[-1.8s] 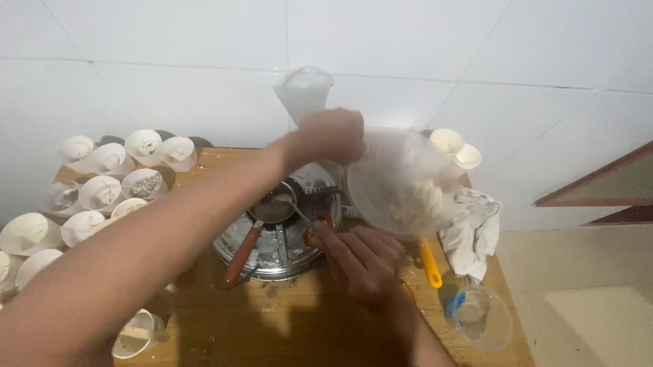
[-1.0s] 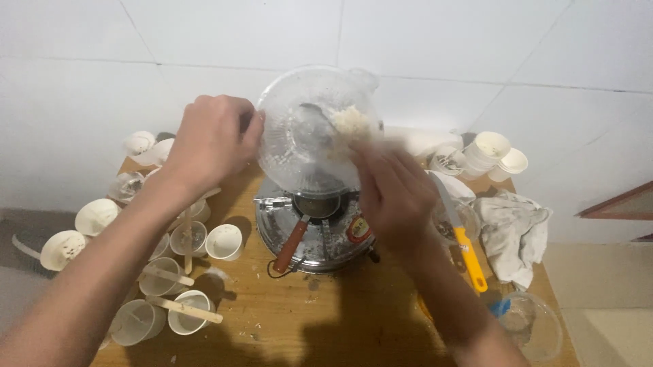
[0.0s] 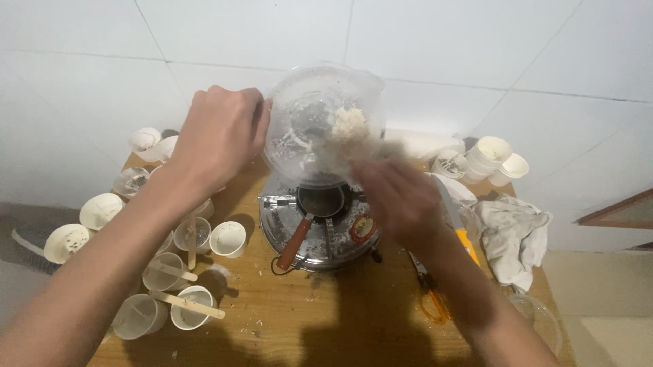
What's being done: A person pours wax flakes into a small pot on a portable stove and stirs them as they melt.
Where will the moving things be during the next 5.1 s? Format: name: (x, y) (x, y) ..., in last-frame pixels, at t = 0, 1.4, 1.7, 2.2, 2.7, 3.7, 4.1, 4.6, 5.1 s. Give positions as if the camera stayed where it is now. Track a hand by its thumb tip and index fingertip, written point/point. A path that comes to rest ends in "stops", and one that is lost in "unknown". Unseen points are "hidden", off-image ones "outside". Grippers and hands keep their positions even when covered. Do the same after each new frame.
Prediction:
clear plastic bowl: (322, 125) (309, 134) (306, 131) (309, 131) (300, 135) (320, 142) (318, 144) (321, 147) (324, 145)
small metal spoon: (338, 155) (352, 159) (341, 166) (353, 164) (336, 180) (345, 161) (342, 170) (345, 177) (346, 182)
left hand: (260, 105)/(255, 120) (254, 94)/(239, 119) (249, 97)/(236, 118) (254, 96)/(233, 128) (257, 95)/(226, 125) (256, 102)/(252, 118) (251, 103)/(254, 120) (251, 110)/(258, 125) (257, 108)/(262, 124)
right hand: (355, 172)/(344, 167) (369, 182)/(373, 186) (356, 187)/(358, 190) (370, 189)/(371, 194) (349, 206)/(351, 206) (374, 183)/(371, 179) (369, 189)/(368, 187) (370, 197)/(368, 197) (373, 204)/(372, 201)

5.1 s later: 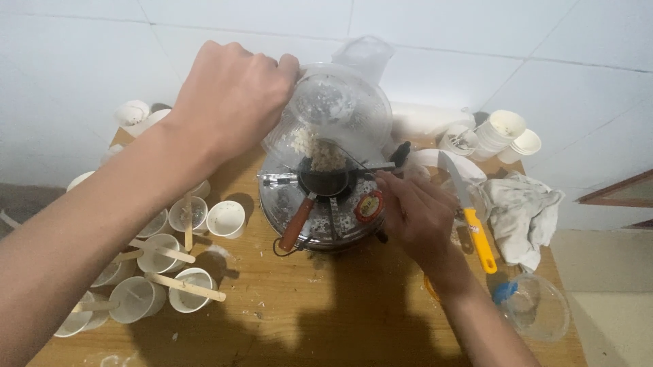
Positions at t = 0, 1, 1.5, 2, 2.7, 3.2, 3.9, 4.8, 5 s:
clear plastic bowl: (328, 118) (330, 118) (325, 117) (330, 119) (343, 124) (348, 129) (349, 136) (340, 130) (340, 131)
small metal spoon: (352, 159) (360, 145) (354, 159) (353, 173) (345, 147) (357, 167) (359, 170) (353, 177) (356, 176)
left hand: (253, 76)/(259, 95) (249, 80)/(261, 95) (245, 78)/(254, 98) (249, 93)/(261, 102) (264, 93)/(275, 111) (286, 95)/(290, 113) (298, 108)/(293, 136) (275, 95)/(281, 117) (283, 93)/(282, 117)
right hand: (381, 183)/(380, 180) (389, 171)/(387, 168) (378, 185)/(378, 186) (381, 195)/(378, 195) (375, 171)/(370, 165) (383, 198)/(380, 181) (381, 193)/(382, 185) (379, 210)/(378, 201) (379, 201)/(380, 197)

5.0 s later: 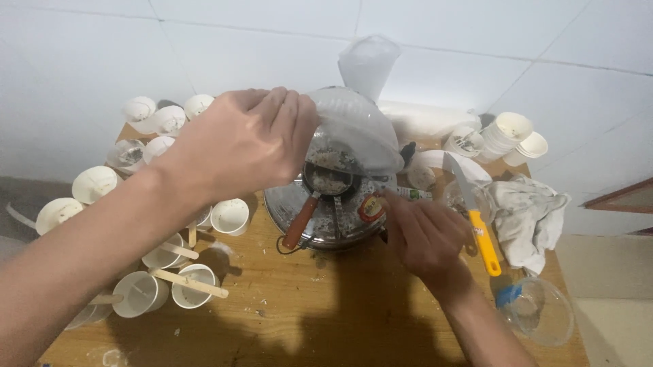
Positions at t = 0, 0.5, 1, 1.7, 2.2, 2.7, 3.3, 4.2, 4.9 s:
clear plastic bowl: (344, 131) (343, 126) (347, 126) (346, 124) (351, 129) (343, 119) (340, 119) (354, 91) (496, 179)
small metal spoon: (359, 176) (357, 184) (356, 186) (361, 171) (369, 158) (375, 143) (368, 158) (373, 193) (392, 201)
left hand: (287, 91)/(286, 116) (286, 94)/(291, 104) (287, 92)/(294, 106) (293, 89)/(298, 103) (300, 95)/(296, 118) (285, 92)/(287, 101) (278, 86)/(273, 109) (279, 61)/(269, 92) (428, 153)/(425, 156)
right hand: (381, 201)/(383, 197) (376, 206)/(377, 206) (375, 220)/(377, 218) (382, 205)/(384, 191) (387, 193)/(391, 185) (399, 175)/(394, 173) (388, 196)/(389, 191) (389, 217)/(390, 213) (402, 221)/(405, 216)

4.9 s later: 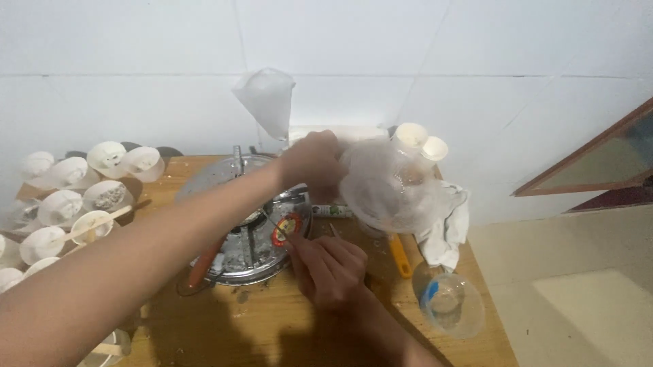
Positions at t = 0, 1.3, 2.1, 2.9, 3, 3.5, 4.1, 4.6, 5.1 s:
small metal spoon: (276, 225) (251, 201) (238, 186) (235, 199) (239, 195) (244, 194) (237, 195) (235, 185) (233, 180)
small metal pot with wooden handle: (245, 214) (245, 214) (238, 207) (239, 207) (238, 207) (238, 208) (238, 205) (237, 203) (228, 191)
left hand: (332, 170)/(329, 174) (211, 266)/(177, 268) (212, 262)/(197, 283) (212, 264)/(197, 285) (211, 264)/(197, 286) (218, 265)/(200, 289) (208, 265)/(208, 277) (195, 258)/(200, 274) (179, 247)/(176, 271)
right hand: (288, 243)/(292, 238) (263, 201)/(268, 205) (247, 180)/(255, 183) (242, 188)/(258, 196) (247, 183)/(260, 187) (253, 184)/(265, 189) (245, 191)/(256, 197) (247, 186)/(254, 188) (247, 173)/(248, 176)

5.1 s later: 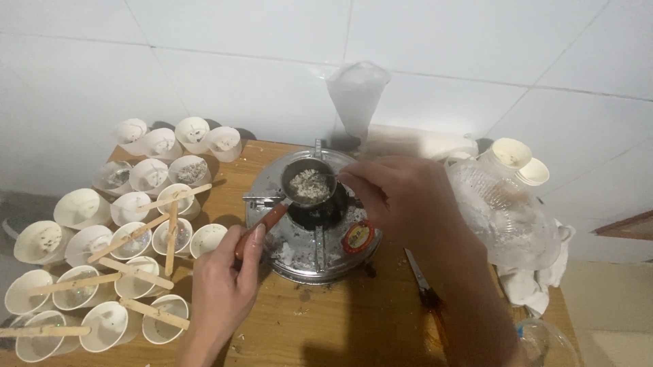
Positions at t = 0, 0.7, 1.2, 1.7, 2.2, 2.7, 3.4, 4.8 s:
small metal spoon: (330, 179) (320, 195) (326, 202) (330, 197) (327, 194) (331, 193) (321, 192) (336, 197)
small metal pot with wooden handle: (307, 186) (309, 201) (310, 201) (310, 201) (310, 200) (310, 201) (311, 201) (305, 202)
left hand: (259, 237)/(251, 260) (268, 254)/(266, 261) (271, 255)/(263, 268) stops
right hand: (346, 174)/(345, 178) (333, 197)/(328, 198) (341, 202)/(339, 203) (342, 197)/(350, 203) (339, 196)/(356, 209) (344, 185)/(357, 205) (334, 183)/(350, 203) (355, 184)/(376, 208)

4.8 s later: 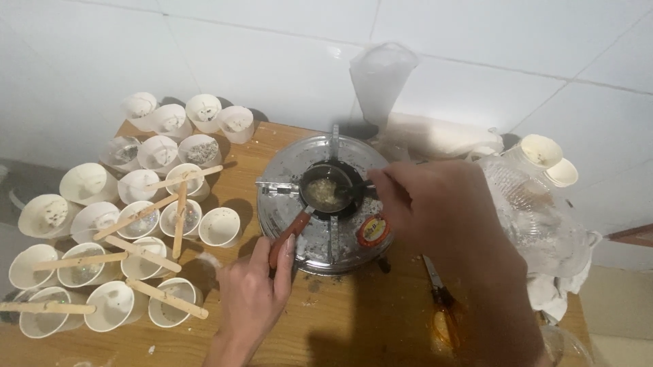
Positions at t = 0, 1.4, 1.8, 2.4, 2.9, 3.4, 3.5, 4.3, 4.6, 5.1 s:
small metal spoon: (356, 188) (339, 180) (341, 179) (338, 184) (337, 185) (341, 194) (351, 185) (356, 194) (337, 189) (340, 194)
right hand: (379, 175)/(399, 202) (359, 186)/(356, 188) (359, 183)/(355, 181) (350, 191)/(349, 198) (357, 191)/(354, 196) (366, 188)/(354, 195) (367, 184)/(367, 191) (375, 189)/(382, 206) (360, 194)/(351, 196) (358, 197)/(349, 200)

